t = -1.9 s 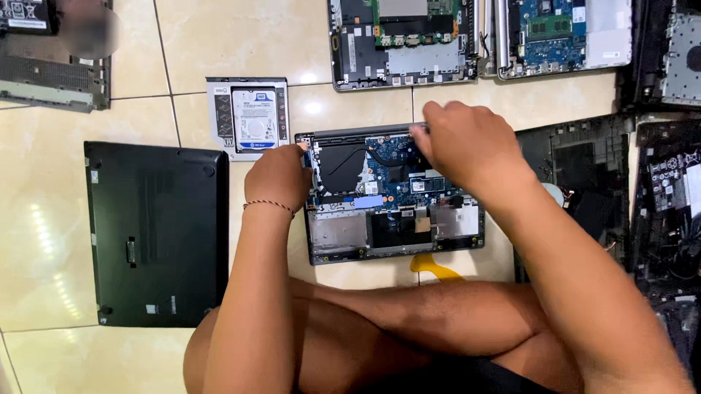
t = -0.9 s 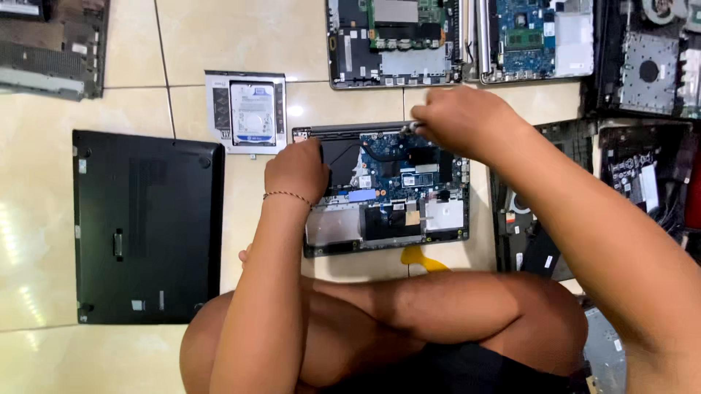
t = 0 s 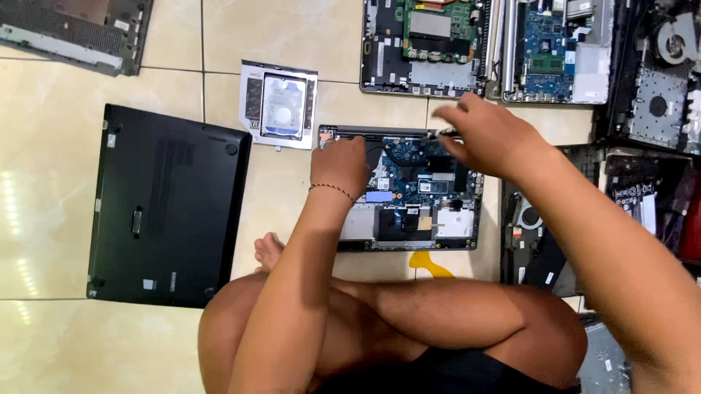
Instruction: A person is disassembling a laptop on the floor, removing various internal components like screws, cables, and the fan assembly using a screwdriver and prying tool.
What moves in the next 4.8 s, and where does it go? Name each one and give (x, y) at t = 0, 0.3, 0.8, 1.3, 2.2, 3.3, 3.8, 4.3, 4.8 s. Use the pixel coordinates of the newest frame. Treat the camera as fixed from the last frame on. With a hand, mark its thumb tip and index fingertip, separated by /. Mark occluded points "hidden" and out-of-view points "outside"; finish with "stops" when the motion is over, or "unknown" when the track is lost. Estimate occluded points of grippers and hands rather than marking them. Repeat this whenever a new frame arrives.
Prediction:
black and silver screwdriver: (447, 134) (445, 132) (448, 130) (451, 130) (473, 132) (533, 144) (527, 140) (519, 139) (519, 137)
left hand: (364, 167)/(357, 155) (371, 170)/(364, 153) (373, 173)/(368, 146) (375, 171)/(369, 143) (381, 163)/(376, 140) (308, 171)/(298, 175) (310, 174)/(288, 174) (327, 167)/(315, 165) (367, 176)/(352, 156)
right hand: (444, 143)/(439, 132) (451, 133)/(444, 98) (455, 138)/(446, 110) (452, 134)/(442, 104) (473, 141)/(473, 133) (538, 146)/(546, 141) (530, 146)/(535, 138) (525, 144)/(537, 131) (542, 127)/(537, 117)

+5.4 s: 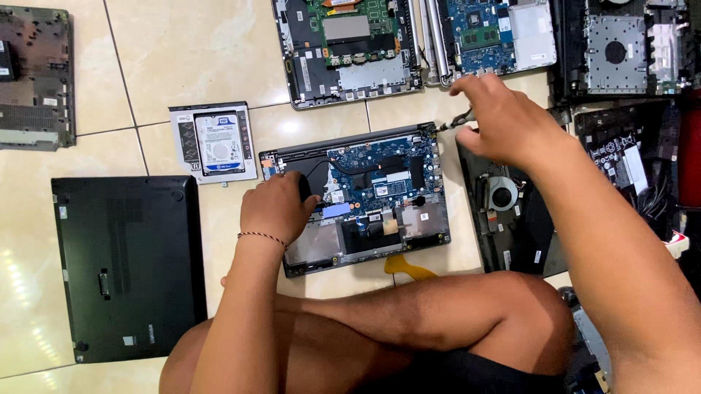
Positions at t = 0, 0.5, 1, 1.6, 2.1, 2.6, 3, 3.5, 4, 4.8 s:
black and silver screwdriver: (460, 120) (464, 119) (441, 156) (479, 133) (476, 132) (470, 133) (455, 133) (446, 135) (449, 135) (454, 131)
left hand: (314, 198)/(297, 178) (317, 199)/(305, 177) (367, 183)/(373, 176) (249, 198)/(254, 213) (255, 197)/(248, 200) (250, 198)/(244, 197) (253, 197)/(245, 201) (277, 194)/(273, 196) (283, 190)/(279, 185) (284, 191)/(283, 185)
right hand: (469, 127)/(455, 93) (475, 118)/(476, 116) (452, 152)/(451, 148) (485, 135)/(492, 135) (485, 130)/(489, 129) (477, 127)/(481, 125) (465, 121)/(485, 135) (460, 127)/(461, 111) (467, 123)/(467, 106) (475, 120)/(466, 105)

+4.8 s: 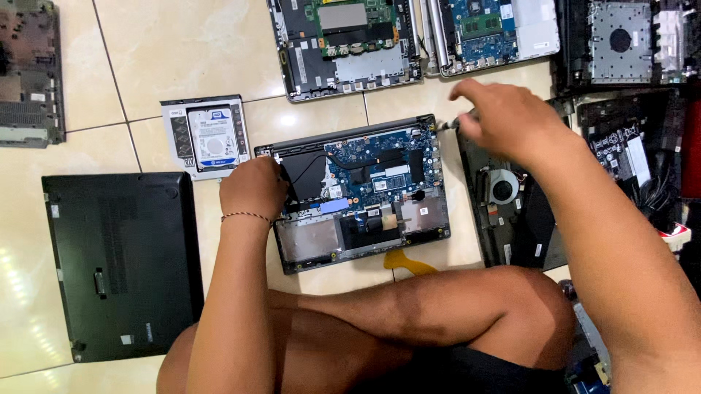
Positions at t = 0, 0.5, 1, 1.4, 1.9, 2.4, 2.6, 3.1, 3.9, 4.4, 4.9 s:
black and silver screwdriver: (453, 124) (465, 125) (427, 149) (467, 158) (467, 157) (464, 158) (452, 157) (438, 164) (436, 157) (452, 160) (451, 158)
left hand: (280, 187)/(279, 181) (305, 178)/(305, 166) (366, 174)/(377, 183) (286, 178)/(277, 201) (266, 186)/(251, 195) (258, 200)/(241, 198) (259, 199)/(240, 197) (259, 199)/(238, 196) (266, 185)/(250, 192) (281, 179)/(264, 162) (300, 185)/(290, 164)
right hand: (474, 112)/(465, 97) (472, 122)/(478, 119) (446, 145)/(446, 140) (477, 163)/(482, 161) (480, 159)/(484, 157) (474, 160)/(479, 157) (461, 162)/(462, 161) (456, 171)/(455, 165) (469, 160)/(444, 155) (454, 165)/(445, 136) (453, 160)/(442, 138)

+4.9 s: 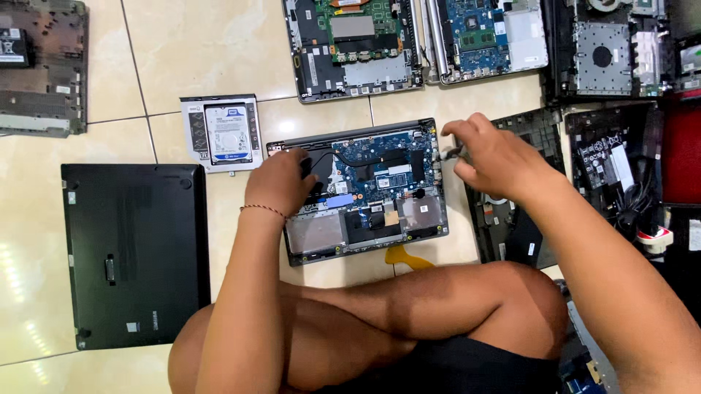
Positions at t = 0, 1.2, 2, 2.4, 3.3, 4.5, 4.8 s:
black and silver screwdriver: (453, 153) (455, 154) (444, 163) (456, 188) (430, 192) stops
left hand: (312, 177)/(302, 157) (328, 181)/(329, 156) (373, 175)/(380, 168) (255, 191)/(253, 193) (261, 198)/(247, 197) (311, 201)/(311, 201) (316, 206)/(315, 204)
right hand: (455, 154)/(445, 135) (462, 155)/(458, 141) (465, 160)/(461, 152) (458, 190)/(463, 184) (438, 196)/(443, 193) (428, 195)/(422, 175) (440, 202)/(423, 171)

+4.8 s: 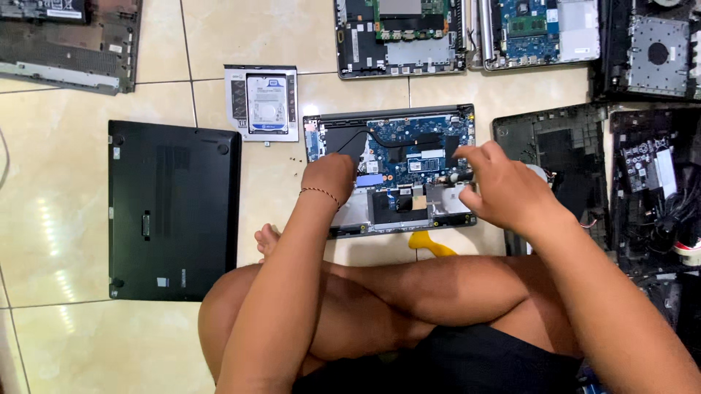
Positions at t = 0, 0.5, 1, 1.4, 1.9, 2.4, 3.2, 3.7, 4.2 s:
black and silver screwdriver: (460, 177) (460, 177) (462, 177) (458, 177) (457, 176) (463, 171) (383, 180) (381, 187) (357, 181)
left hand: (344, 185)/(343, 183) (350, 182)/(348, 182) (348, 175)/(352, 178) (355, 173)/(355, 171) (354, 174)/(351, 175) (410, 184)/(412, 165) (274, 153)/(265, 160) (283, 173)/(268, 169) (296, 168)/(270, 164)
right hand: (473, 187)/(458, 155) (470, 182)/(461, 152) (472, 188)/(461, 155) (471, 180)/(470, 166) (471, 179)/(471, 172) (480, 177)/(482, 169) (390, 182)/(396, 176) (386, 200)/(380, 187) (359, 190)/(370, 183)

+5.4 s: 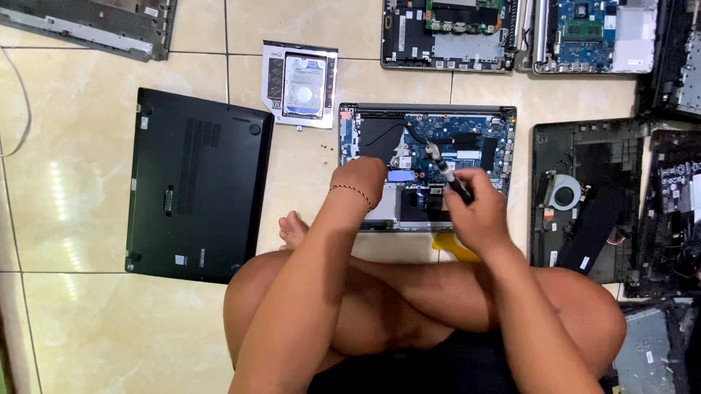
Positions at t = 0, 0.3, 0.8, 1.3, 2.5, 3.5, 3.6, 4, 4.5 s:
black and silver screwdriver: (449, 175) (462, 204) (437, 204) (420, 188) (391, 171) (390, 170) (391, 170) (396, 167) (403, 169)
left hand: (372, 189)/(371, 190) (375, 184)/(373, 186) (374, 175)/(387, 177) (381, 171)/(392, 177) (361, 158)/(370, 150) (370, 172)/(371, 172) (371, 173)/(372, 174) (383, 179)/(378, 179) (384, 178)/(383, 178)
right hand: (452, 191)/(456, 177) (466, 214)/(464, 194) (444, 212)/(440, 200) (427, 194)/(431, 188) (397, 180)/(411, 174) (399, 181)/(397, 161) (406, 174)/(399, 160) (406, 181)/(400, 161) (412, 173)/(414, 166)

